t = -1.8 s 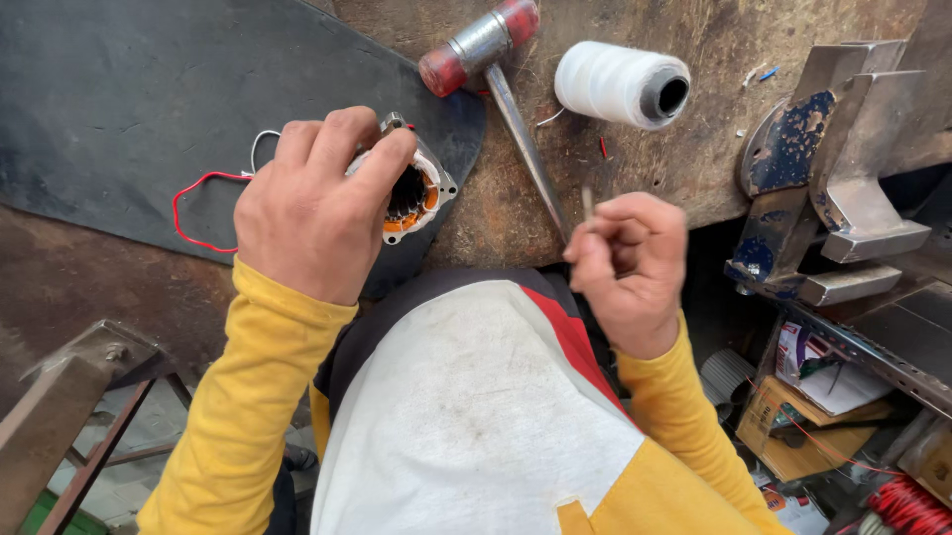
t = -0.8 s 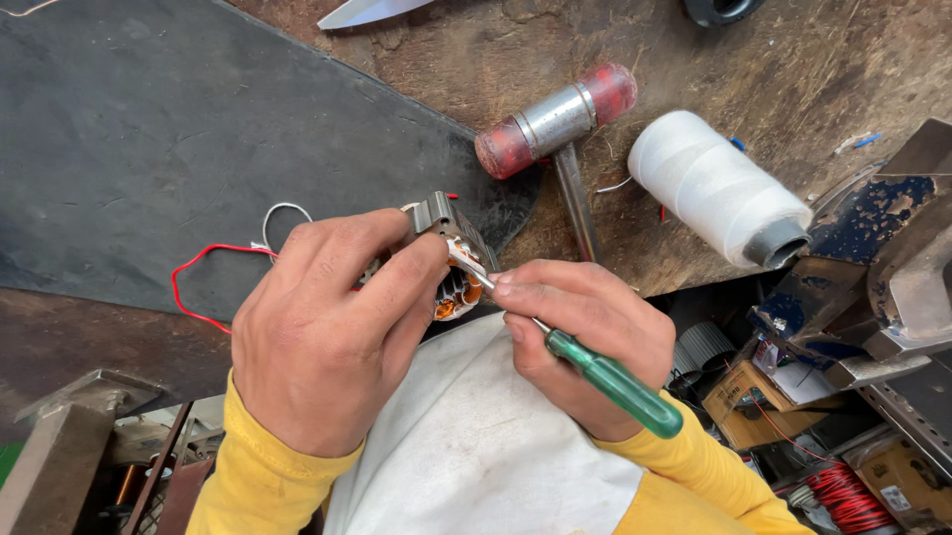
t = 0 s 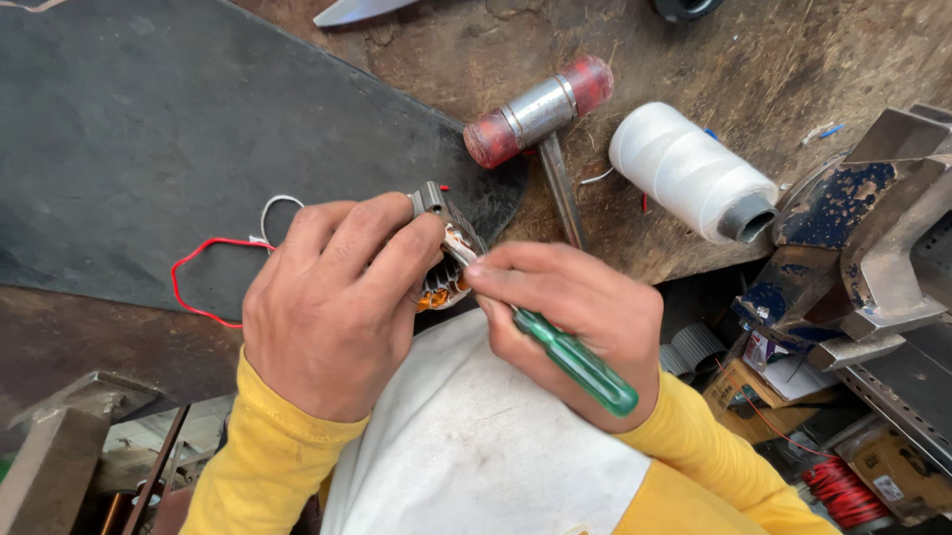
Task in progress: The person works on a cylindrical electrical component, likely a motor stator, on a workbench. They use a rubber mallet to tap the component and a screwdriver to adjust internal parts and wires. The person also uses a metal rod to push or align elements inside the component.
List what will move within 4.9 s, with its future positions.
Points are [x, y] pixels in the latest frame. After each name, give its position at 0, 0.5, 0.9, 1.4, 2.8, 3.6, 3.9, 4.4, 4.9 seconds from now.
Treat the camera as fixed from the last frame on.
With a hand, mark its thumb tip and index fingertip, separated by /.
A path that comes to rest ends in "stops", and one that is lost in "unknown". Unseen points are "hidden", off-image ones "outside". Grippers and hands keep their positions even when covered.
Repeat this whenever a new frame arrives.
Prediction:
motor stator with copper windings and lead wires: [436, 256] [437, 258] [442, 256] [436, 246] [430, 300] [426, 337] [432, 356] [386, 349] [434, 309]
green-handled screwdriver: [535, 327] [535, 335] [519, 350] [515, 364] [556, 289] [655, 170] stops
mallet with red tips and metal handle: [549, 146] [549, 146] [549, 146] [549, 146] [549, 146] [549, 146] [549, 146] [583, 95] [578, 138]
left hand: [423, 258]/[434, 219] [419, 264]/[437, 226] [423, 269]/[439, 228] [433, 263]/[447, 232] [427, 274]/[427, 261] [356, 400]/[310, 390] [399, 323]/[344, 310] [476, 308]/[412, 295] [429, 318]/[421, 314]
right hand: [489, 303]/[484, 275] [492, 301]/[488, 269] [480, 306]/[476, 282] [489, 314]/[471, 292] [557, 294]/[545, 294] [688, 310]/[673, 318] [470, 288]/[452, 257] [579, 285]/[594, 265] [627, 314]/[650, 291]

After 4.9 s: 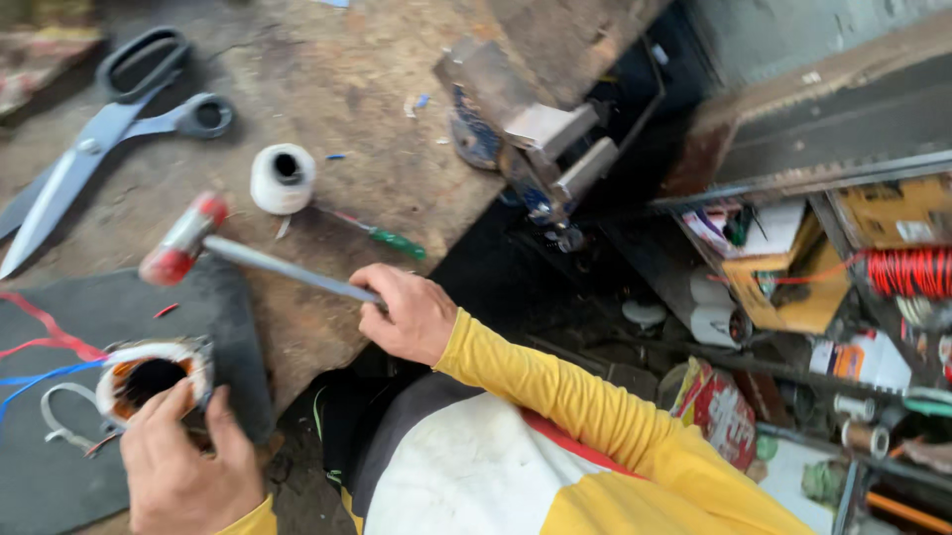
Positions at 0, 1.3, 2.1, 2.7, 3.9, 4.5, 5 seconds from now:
motor stator with copper windings and lead wires: [153, 383] hidden hidden outside outside outside [8, 431]
metal tool drawer: [625, 111] [563, 142] [534, 74] [559, 61] [555, 67] [562, 102] [562, 102]
thin yellowish stick: hidden [579, 61] [579, 61] [579, 61] [535, 68] [601, 54] hidden
left hand: [216, 406]/[189, 402] [518, 186]/[470, 173] [513, 338]/[499, 326] [428, 425]/[410, 424] [53, 406]/outside [40, 421]/outside [98, 433]/outside
right hand: [371, 311]/[366, 287] [559, 121]/[571, 100] [485, 82]/[480, 74] [497, 84]/[503, 79] [565, 43]/[526, 43] outside outside

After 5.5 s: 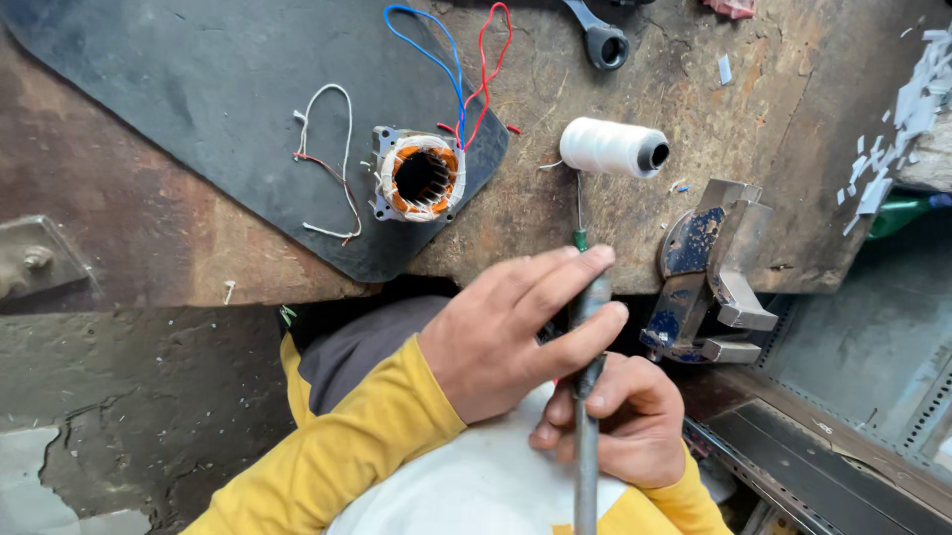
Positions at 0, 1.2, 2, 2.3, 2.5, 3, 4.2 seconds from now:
motor stator with copper windings and lead wires: [419, 177] [426, 191] [408, 190] [422, 199] [431, 202] [433, 201] [428, 193]
metal rod with thick dark end: [589, 379] [535, 248] [628, 218] [596, 250] [578, 256] [565, 248] [548, 235]
left hand: [571, 348]/[616, 315] [450, 230]/[426, 153] [463, 253]/[436, 204] [461, 239]/[450, 220] [455, 235]/[451, 216] [461, 257]/[444, 224] [447, 239]/[403, 158]
right hand: [566, 451]/[596, 407] [508, 244]/[477, 216] [635, 230]/[627, 186] [608, 254]/[599, 215] [581, 254]/[571, 224] [552, 248]/[550, 215] [570, 243]/[565, 213]

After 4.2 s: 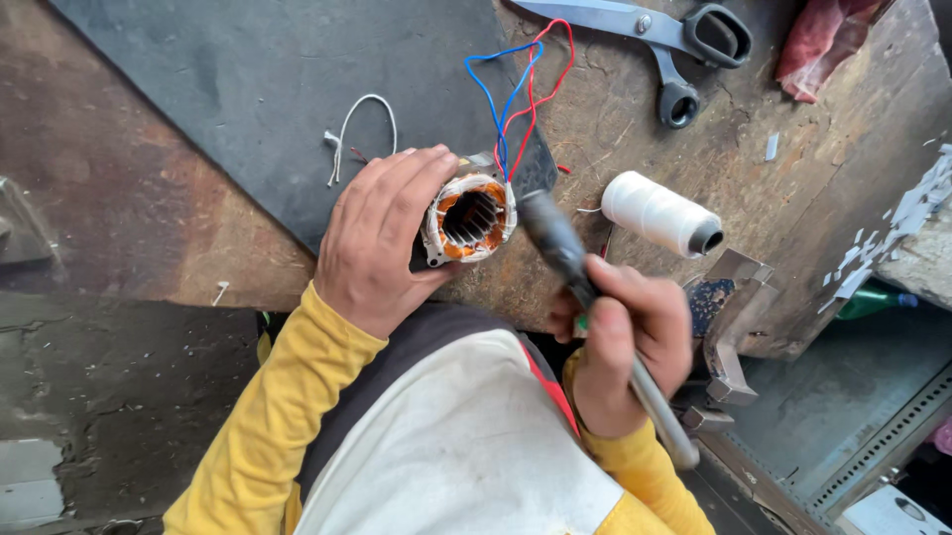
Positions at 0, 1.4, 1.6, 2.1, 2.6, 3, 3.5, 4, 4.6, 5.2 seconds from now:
motor stator with copper windings and lead wires: [469, 217] [476, 222] [477, 226] [479, 206] [470, 213] [483, 210] [482, 213] [476, 214] [483, 235] [478, 197]
metal rod with thick dark end: [595, 305] [515, 326] [519, 319] [489, 321] [472, 327] [617, 361] [651, 375] [491, 326] [557, 329] [493, 267]
left hand: [465, 255]/[446, 160] [462, 252]/[482, 163] [476, 250]/[461, 159] [449, 273]/[443, 173] [468, 238]/[413, 188] [436, 362]/[451, 252] [473, 252]/[462, 155] [491, 253]/[434, 170] [438, 267]/[483, 242] [457, 247]/[496, 216]
right hand: [620, 325]/[622, 284] [526, 312]/[523, 285] [525, 309]/[520, 280] [531, 350]/[526, 320] [487, 340]/[498, 308] [636, 368]/[637, 337] [642, 372]/[647, 335] [510, 341]/[519, 304] [546, 324]/[563, 292] [502, 286]/[543, 237]

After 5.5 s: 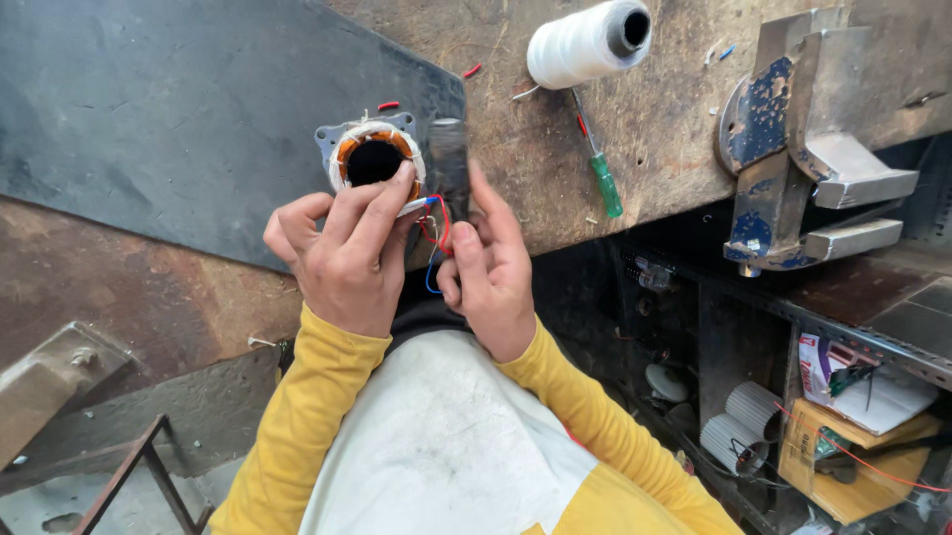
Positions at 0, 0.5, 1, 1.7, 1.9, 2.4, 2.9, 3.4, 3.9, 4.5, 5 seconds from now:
motor stator with copper windings and lead wires: [373, 162] [384, 165] [405, 156] [382, 165] [373, 159] [374, 145] [367, 157] [356, 137] [366, 134] [388, 171] [321, 169]
metal rod with thick dark end: [454, 208] [474, 97] [459, 80] [417, 50] [459, 75] [438, 134] [416, 107] [502, 14] [579, 150] [450, 88] [359, 90]
left hand: [404, 212]/[406, 165] [387, 148]/[307, 93] [401, 156]/[328, 124] [372, 152]/[284, 105] [357, 134]/[340, 102] [421, 176]/[293, 106] [400, 193]/[314, 112] [398, 200]/[297, 78] [405, 163]/[303, 88] [321, 170]/[386, 133] [295, 172]/[235, 144]
right hand: [463, 231]/[478, 167] [482, 132]/[433, 59] [466, 110]/[405, 30] [427, 71]/[359, 22] [478, 99]/[407, 38] [496, 136]/[394, 183] [497, 112]/[382, 158] [534, 57]/outside [590, 184]/[567, 80] [431, 131]/[433, 26] [354, 127]/[332, 31]

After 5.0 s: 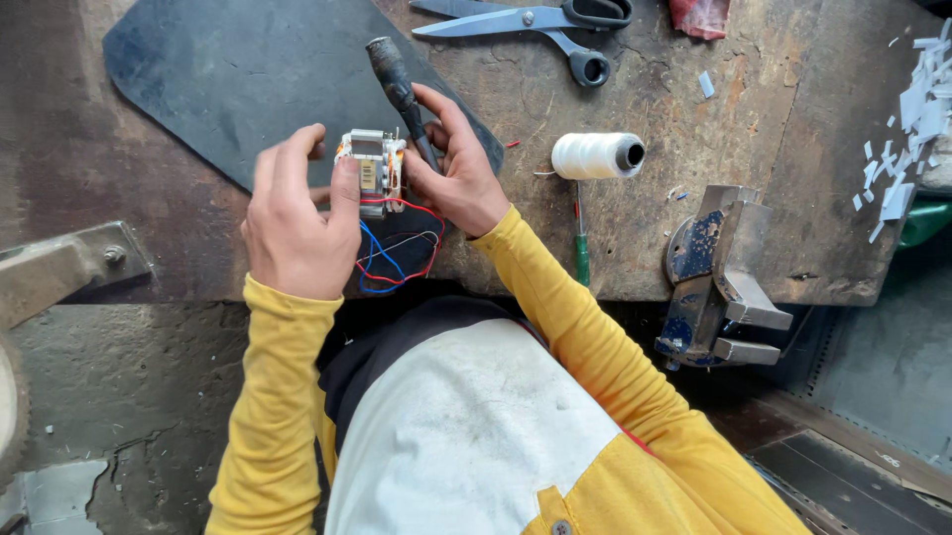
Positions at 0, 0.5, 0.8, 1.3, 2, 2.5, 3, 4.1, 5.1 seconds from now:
motor stator with copper windings and lead wires: [370, 172] [322, 188] [349, 177] [363, 183] [375, 173] [373, 177] [383, 193] [374, 193] [377, 188]
metal rod with thick dark end: [416, 131] [353, 140] [527, 195] [469, 207] [461, 196] [484, 184] [448, 212] [492, 214] [421, 234]
left hand: [362, 161]/[316, 127] [370, 241]/[280, 145] [382, 224]/[309, 129] [392, 227]/[354, 129] [394, 219]/[370, 126] [397, 228]/[363, 127] [407, 232]/[377, 142] [391, 238]/[355, 140] [391, 236]/[347, 142]
right hand: [403, 155]/[413, 86] [361, 165]/[361, 99] [538, 210]/[512, 175] [480, 192]/[478, 184] [441, 205]/[443, 186] [483, 176]/[480, 170] [468, 226]/[445, 200] [515, 181]/[513, 185] [448, 224]/[451, 210]

